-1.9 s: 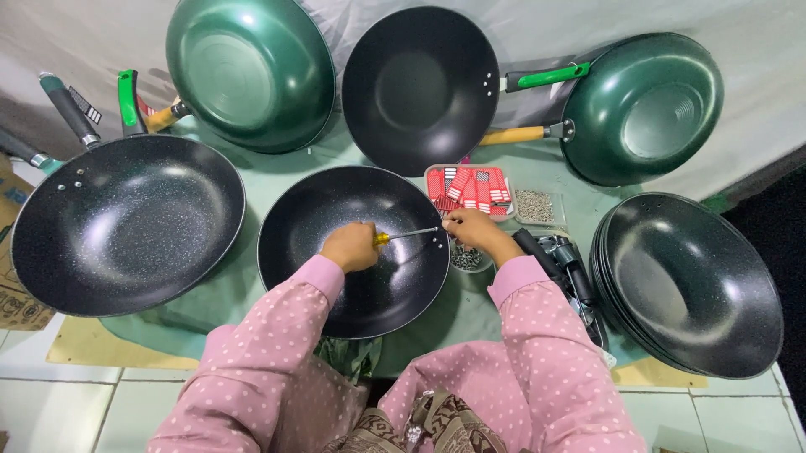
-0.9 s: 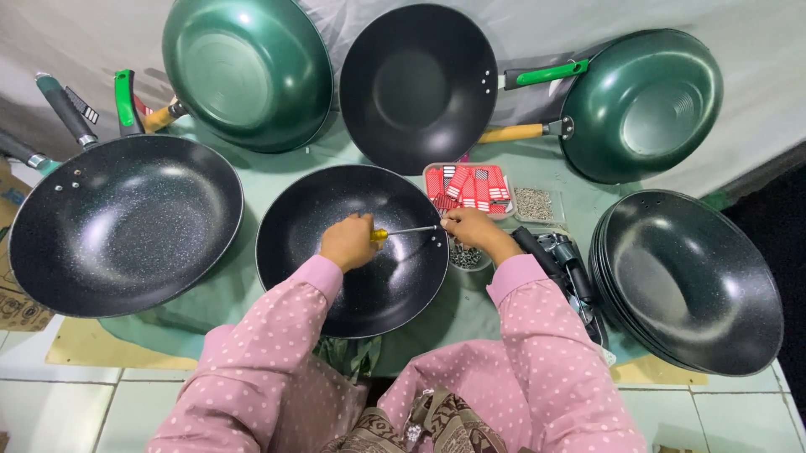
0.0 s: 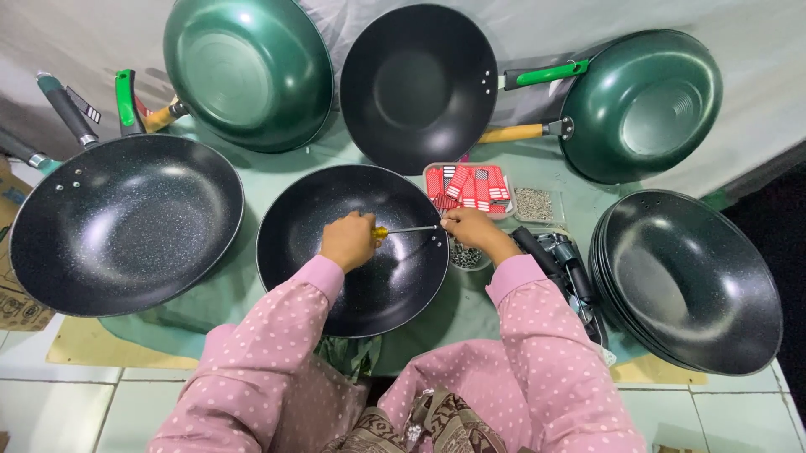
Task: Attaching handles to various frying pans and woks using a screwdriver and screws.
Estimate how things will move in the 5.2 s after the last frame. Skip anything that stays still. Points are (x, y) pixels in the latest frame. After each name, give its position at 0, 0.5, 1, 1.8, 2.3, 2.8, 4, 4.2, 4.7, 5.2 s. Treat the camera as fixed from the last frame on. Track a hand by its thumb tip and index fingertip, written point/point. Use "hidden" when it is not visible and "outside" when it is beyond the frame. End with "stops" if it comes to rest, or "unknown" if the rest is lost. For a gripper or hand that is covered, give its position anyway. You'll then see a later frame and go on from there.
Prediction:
left hand: (376, 245)/(370, 227) (374, 245)/(371, 228) (377, 246)/(370, 231) (371, 253)/(371, 241) (370, 253)/(369, 242) (374, 249)/(369, 236) (377, 254)/(366, 246) stops

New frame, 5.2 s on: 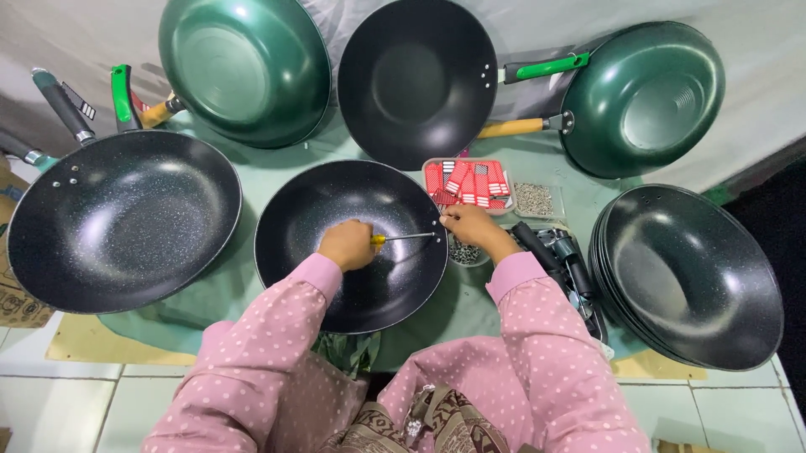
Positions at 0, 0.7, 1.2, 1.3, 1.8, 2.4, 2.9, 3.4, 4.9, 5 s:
left hand: (375, 249)/(367, 239) (380, 252)/(368, 236) (373, 252)/(367, 237) (374, 253)/(367, 239) (371, 252)/(369, 243) (379, 261)/(372, 251) (384, 266)/(376, 253) stops
right hand: (443, 219)/(441, 217) (441, 223)/(442, 216) (444, 226)/(444, 219) (445, 226)/(444, 219) (446, 230)/(446, 216) (449, 232)/(448, 217) (451, 234)/(446, 216) (454, 235)/(448, 215) (461, 233)/(445, 219) (461, 231)/(445, 218)

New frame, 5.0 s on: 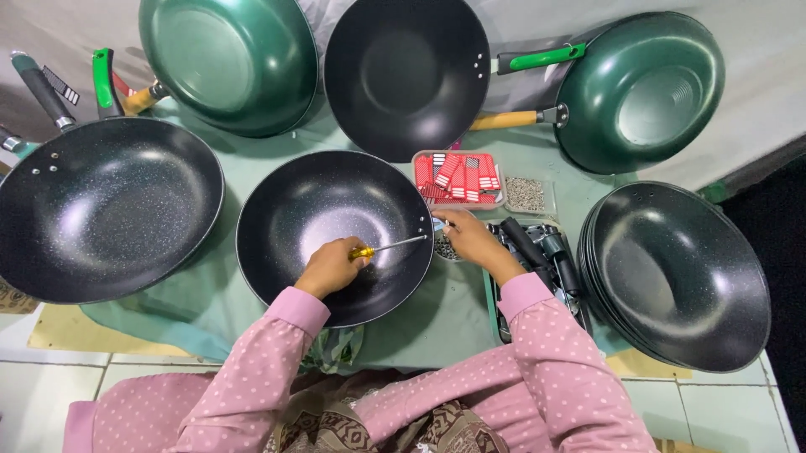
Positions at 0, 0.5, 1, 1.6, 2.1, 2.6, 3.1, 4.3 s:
left hand: (366, 261)/(364, 251) (358, 250)/(362, 236) (362, 248)/(360, 238) (359, 249)/(359, 236) (363, 248)/(360, 233) (361, 239)/(363, 227) (366, 243)/(362, 232) (363, 254)/(360, 237)

